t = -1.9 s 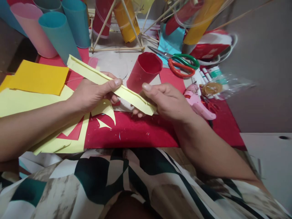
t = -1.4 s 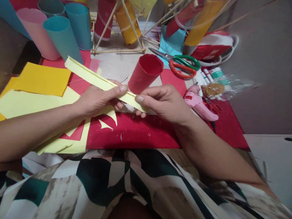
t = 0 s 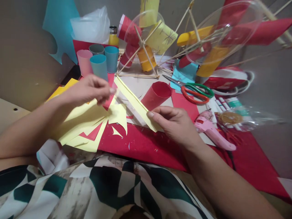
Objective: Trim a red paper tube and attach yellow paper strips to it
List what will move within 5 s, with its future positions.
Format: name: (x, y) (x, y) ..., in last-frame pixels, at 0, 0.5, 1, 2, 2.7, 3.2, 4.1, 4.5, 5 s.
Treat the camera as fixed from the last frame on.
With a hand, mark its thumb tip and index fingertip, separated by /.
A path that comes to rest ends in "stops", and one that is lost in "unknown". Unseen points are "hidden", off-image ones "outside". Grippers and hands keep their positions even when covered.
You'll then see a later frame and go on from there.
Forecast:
pale yellow paper strip: (135, 102) (132, 107) (132, 109) (126, 114) (150, 136) (166, 130) (176, 114) (109, 73) (127, 74)
black smartphone: (71, 75) (71, 75) (63, 95) (55, 112) (49, 104) stops
left hand: (118, 91)/(106, 101) (87, 80)/(71, 74) (87, 79)/(65, 62) (60, 114)/(49, 102) (162, 134)/(150, 141) (168, 129)/(160, 134) (178, 114)/(169, 121) (164, 76)/(161, 76) (164, 96)/(170, 95)
right hand: (146, 114)/(148, 122) (144, 119)/(147, 127) (146, 121)/(149, 131) (144, 130)/(147, 138) (162, 135)/(166, 146) (171, 125)/(173, 136) (184, 114)/(180, 117) (177, 93)/(169, 87) (176, 105)/(168, 107)

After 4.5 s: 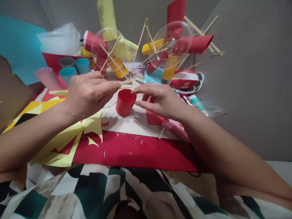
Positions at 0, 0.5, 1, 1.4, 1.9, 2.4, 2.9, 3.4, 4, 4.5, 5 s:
pale yellow paper strip: (65, 92) (87, 90) (89, 92) (94, 89) (98, 89) (103, 85) (103, 86) (105, 85) stops
red paper tube: (125, 102) (127, 107) (128, 109) stops
left hand: (117, 90)/(119, 89) (123, 106)/(129, 104) (124, 105)/(127, 105) (127, 107)/(131, 106) (128, 109)/(130, 107) (127, 108)/(130, 108) (126, 107)/(128, 105) (127, 107)/(128, 105) (130, 107)/(126, 106) (130, 105)/(126, 106) (129, 108)/(128, 105)
right hand: (136, 102)/(129, 97) (137, 112)/(132, 113) (137, 110)/(138, 103) (138, 110)/(137, 103) (137, 110)/(138, 104) (144, 100)/(139, 100) (137, 108)/(133, 109) stops

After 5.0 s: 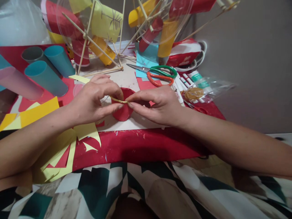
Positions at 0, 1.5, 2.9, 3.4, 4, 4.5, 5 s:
pale yellow paper strip: (87, 81) (87, 83) (85, 86) (85, 80) (96, 75) (85, 83) (82, 93)
red paper tube: (123, 105) (124, 107) (125, 108) (126, 108) (125, 106) (125, 107) (126, 117)
left hand: (123, 106)/(121, 103) (120, 106)/(122, 108) (121, 115)/(124, 110) (126, 112)/(123, 110) (125, 111)/(122, 110) (121, 109)/(120, 106) (124, 119)/(121, 119)
right hand: (130, 105)/(126, 106) (133, 109)/(124, 109) (130, 110)/(129, 112) (129, 111)/(129, 111) (130, 109)/(129, 107) (134, 108)/(134, 110) (135, 116)/(130, 115)

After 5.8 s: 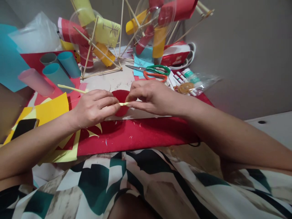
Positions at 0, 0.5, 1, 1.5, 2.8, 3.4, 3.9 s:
pale yellow paper strip: (83, 92) (85, 91) (82, 90) (79, 90) (86, 107) (85, 88) (107, 105)
red paper tube: (120, 104) (119, 104) (119, 105) (119, 106) (120, 110) (118, 111) (114, 118)
left hand: (117, 112)/(120, 109) (117, 111)/(118, 109) (115, 107)/(114, 106) (113, 111)/(115, 104) (116, 112)/(114, 112) (117, 109)/(115, 107) (107, 107)/(103, 96)
right hand: (127, 105)/(127, 105) (124, 105)/(123, 105) (124, 105)/(124, 108) (125, 106)/(125, 109) (121, 108)/(123, 108) (120, 108)/(124, 110) (130, 96)/(125, 92)

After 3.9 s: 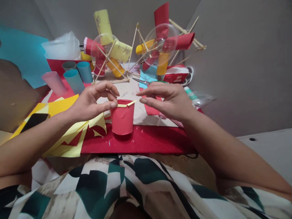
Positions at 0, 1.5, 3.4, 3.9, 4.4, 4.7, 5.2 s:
pale yellow paper strip: (120, 105) (107, 97) hidden hidden hidden hidden hidden
red paper tube: (123, 118) (126, 88) (125, 92) stops
left hand: (120, 107)/(117, 98) (106, 92)/(101, 98) (77, 104)/(77, 99) (66, 105)/(64, 99) (53, 103)/(52, 98) (47, 124)/(36, 113) (7, 140)/(14, 141)
right hand: (139, 100)/(135, 97) (129, 86)/(127, 86) unknown

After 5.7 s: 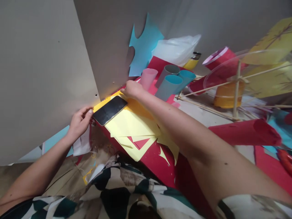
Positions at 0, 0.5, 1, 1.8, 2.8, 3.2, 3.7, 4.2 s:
golden yellow paper strip: (107, 101) (108, 99) (117, 77) (191, 120) outside (245, 173) (223, 169) (242, 179)
left hand: (93, 111)/(94, 109) (95, 110)/(96, 109) (96, 112)/(96, 108) (151, 117)/(149, 100) (263, 206)/(257, 188) (270, 181)/(241, 168) (246, 169)/(227, 177) (222, 191)/(210, 189)
right hand: (122, 90)/(124, 88) (119, 88)/(119, 88) (134, 61)/(133, 63) (269, 117)/(268, 117) outside outside (278, 179)/(256, 181) outside/(277, 183)

